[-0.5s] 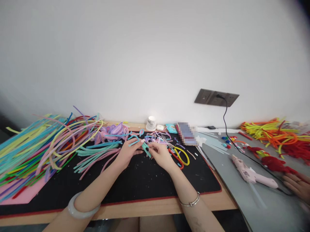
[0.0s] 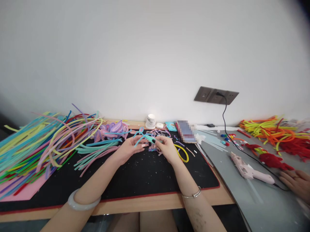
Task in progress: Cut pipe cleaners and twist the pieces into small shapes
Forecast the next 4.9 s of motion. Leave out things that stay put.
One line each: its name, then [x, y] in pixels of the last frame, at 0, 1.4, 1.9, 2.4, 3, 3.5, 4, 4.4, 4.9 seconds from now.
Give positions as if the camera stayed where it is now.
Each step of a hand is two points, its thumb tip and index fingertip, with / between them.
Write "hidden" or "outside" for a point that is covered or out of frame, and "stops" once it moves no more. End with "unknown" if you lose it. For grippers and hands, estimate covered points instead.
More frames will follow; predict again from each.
turquoise pipe cleaner shape with blue stems: [148, 138] [151, 139] [151, 141] [152, 144] [150, 140] [149, 138] [153, 141] [155, 146] [155, 147]
left hand: [145, 143]/[146, 138] [146, 142]/[146, 147] [149, 145]/[148, 150] [150, 149]/[148, 154] [147, 144]/[145, 150] [145, 142]/[144, 148] [148, 146]/[146, 152] [151, 150]/[149, 156] [151, 148]/[149, 153]
right hand: [154, 142]/[153, 143] [153, 144]/[153, 141] [153, 143]/[154, 140] [155, 140]/[155, 135] [153, 141]/[156, 143] [154, 140]/[156, 142] [149, 144]/[151, 150] [152, 143]/[155, 150] [154, 140]/[158, 148]

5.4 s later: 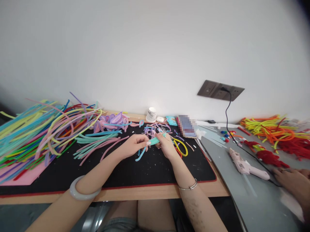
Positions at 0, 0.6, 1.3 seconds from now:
right hand: [156, 132]/[160, 141] [157, 134]/[159, 134] [158, 134]/[161, 137]

